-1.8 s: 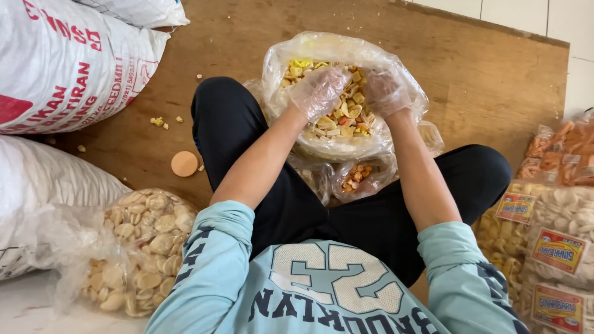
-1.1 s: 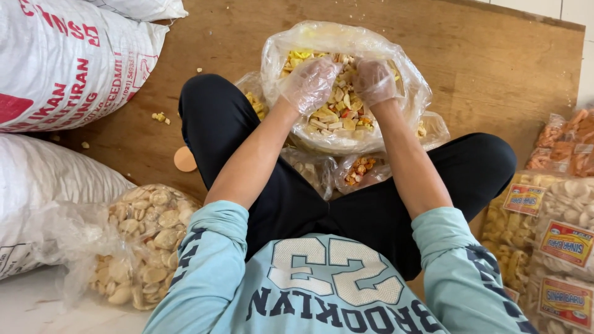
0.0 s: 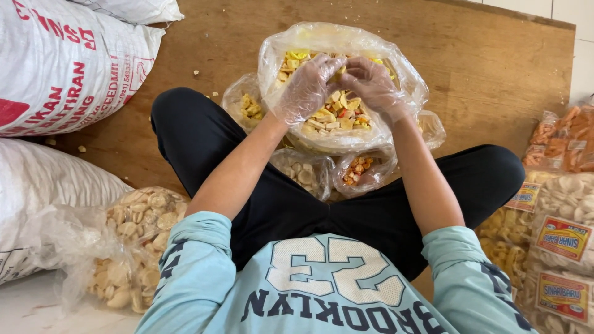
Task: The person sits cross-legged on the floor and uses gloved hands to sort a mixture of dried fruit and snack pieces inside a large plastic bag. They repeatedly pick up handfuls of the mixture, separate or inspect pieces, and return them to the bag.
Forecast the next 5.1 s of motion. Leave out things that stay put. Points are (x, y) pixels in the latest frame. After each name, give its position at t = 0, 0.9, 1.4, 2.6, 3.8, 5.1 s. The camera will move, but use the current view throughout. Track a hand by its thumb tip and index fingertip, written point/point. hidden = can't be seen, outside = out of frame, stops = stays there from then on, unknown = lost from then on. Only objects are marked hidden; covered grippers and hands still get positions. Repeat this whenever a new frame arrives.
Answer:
handful of yellow snack pieces: (340, 72) (322, 63) (251, 69) hidden hidden hidden
left hand: (349, 76)/(347, 60) (323, 67)/(322, 60) (255, 75)/(255, 66) (233, 79)/(233, 80) (275, 59)/(274, 51) (326, 99)/(331, 110)
right hand: (339, 80)/(340, 73) (349, 64)/(351, 60) (287, 83)/(289, 75) (192, 61)/(201, 69) (292, 55)/(290, 60) (344, 109)/(359, 105)

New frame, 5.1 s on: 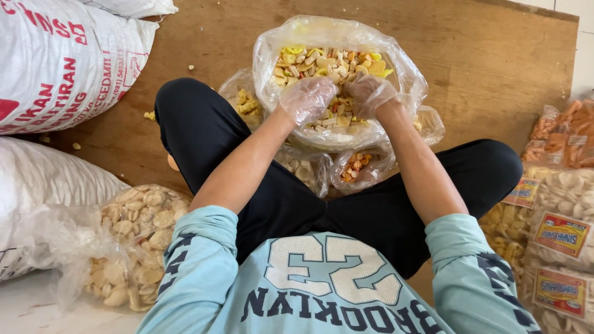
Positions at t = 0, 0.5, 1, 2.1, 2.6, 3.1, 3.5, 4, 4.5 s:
handful of yellow snack pieces: hidden (344, 89) (339, 71) (342, 62) (342, 63) (322, 62) (257, 58) (213, 66) (220, 67)
left hand: (324, 86)/(328, 98) (325, 79)/(321, 85) (342, 77)/(342, 65) (338, 67)/(336, 58) (329, 77)/(332, 50) (323, 67)/(321, 52) (257, 63)/(254, 53) (205, 70)/(207, 66) (213, 71)/(214, 71)
right hand: (342, 96)/(357, 93) (345, 105)/(344, 86) (333, 80)/(339, 68) (343, 70)/(344, 61) (342, 68)/(343, 59) (317, 70)/(322, 56) (254, 65)/(262, 50) (219, 69)/(224, 63) (222, 68)/(229, 64)

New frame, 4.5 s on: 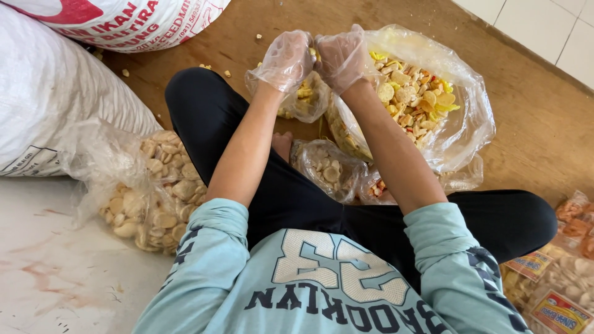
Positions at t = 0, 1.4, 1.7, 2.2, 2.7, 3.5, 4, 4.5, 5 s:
orange snack pieces: hidden hidden hidden hidden hidden hidden hidden (424, 103) (458, 143)
left hand: (307, 55)/(308, 55) (368, 47)/(379, 53) (409, 88)/(418, 88) (406, 110)/(405, 118) (405, 124)/(402, 129) (407, 116)/(396, 116) (398, 116)/(399, 111) (427, 110)/(426, 106) (465, 151)/(460, 144)
right hand: (314, 55)/(323, 54) (382, 57)/(380, 47) (444, 95)/(437, 89) (414, 134)/(410, 135) (401, 127)/(401, 131) (385, 119)/(394, 127) (386, 119)/(389, 120) (426, 110)/(420, 99) (456, 148)/(457, 141)

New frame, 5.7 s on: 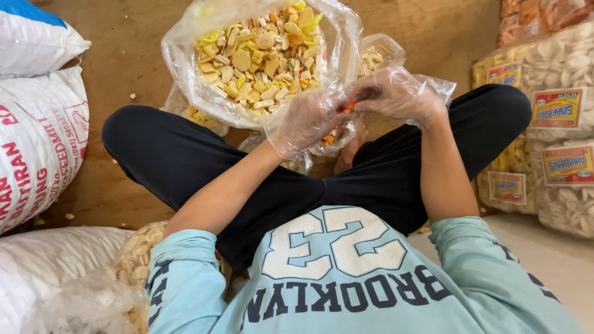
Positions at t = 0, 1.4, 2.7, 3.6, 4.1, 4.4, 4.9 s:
handful of mixed pale snack pieces: hidden hidden hidden (271, 47) (259, 38) stops
left hand: (355, 116)/(345, 106) (314, 73)/(307, 71) (256, 60)/(255, 67) (262, 68)/(263, 43) (242, 44)/(246, 20) (247, 51)/(248, 25) (242, 47)/(244, 10)
right hand: (352, 111)/(352, 103) (309, 70)/(310, 61) (269, 28)/(283, 21) (261, 23)/(260, 36) (260, 13)/(248, 33) (260, 15)/(248, 30) (253, 33)/(253, 35)

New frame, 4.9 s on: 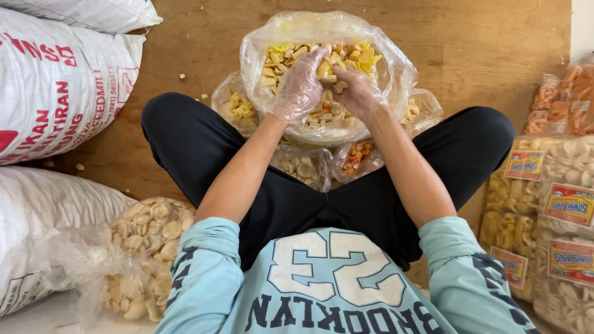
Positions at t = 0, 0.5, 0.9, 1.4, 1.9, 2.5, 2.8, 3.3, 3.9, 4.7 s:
handful of mixed pale snack pieces: (329, 73) (330, 72) (335, 74) (339, 73) (340, 75) (334, 73) (331, 68) (330, 68) (333, 66) (344, 66)
left hand: (314, 78)/(329, 50) (318, 78)/(333, 59) (321, 71)/(328, 60) (335, 79)/(330, 64) (326, 73)/(336, 72) (315, 79)/(327, 60) (316, 79)/(325, 59) (328, 67)/(322, 67) (332, 70)/(327, 71) (346, 69)/(345, 60)
right hand: (330, 70)/(328, 71) (330, 71)/(329, 65) (338, 61)/(323, 67) (344, 54)/(326, 63) (351, 54)/(327, 62) (336, 72)/(332, 61) (333, 76)/(330, 63) (335, 84)/(330, 64) (335, 68)/(338, 60) (345, 72)/(344, 65)

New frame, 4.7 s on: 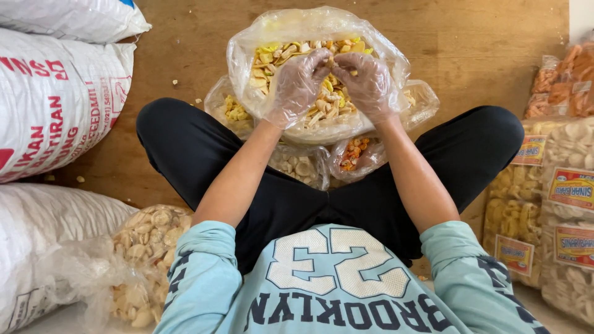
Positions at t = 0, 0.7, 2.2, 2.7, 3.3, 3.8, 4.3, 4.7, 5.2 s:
handful of mixed pale snack pieces: (331, 61) (413, 90) hidden hidden hidden hidden hidden hidden hidden
handful of beige snack pieces: hidden hidden hidden hidden hidden (311, 63) (324, 64) (324, 62) (324, 57)
left hand: (332, 63)/(332, 54) (406, 82)/(410, 83) (446, 83)/(445, 94) (324, 87)/(322, 87) (305, 92)/(294, 79) (303, 84)/(296, 77) (327, 74)/(322, 53) (318, 64)/(322, 53) (328, 68)/(321, 52)
right hand: (332, 66)/(331, 60) (412, 89)/(413, 84) (457, 94)/(450, 92) (353, 77)/(352, 69) (310, 60)/(318, 62) (317, 72)/(315, 70) (310, 79)/(315, 59) (322, 81)/(311, 53) (326, 67)/(312, 45)

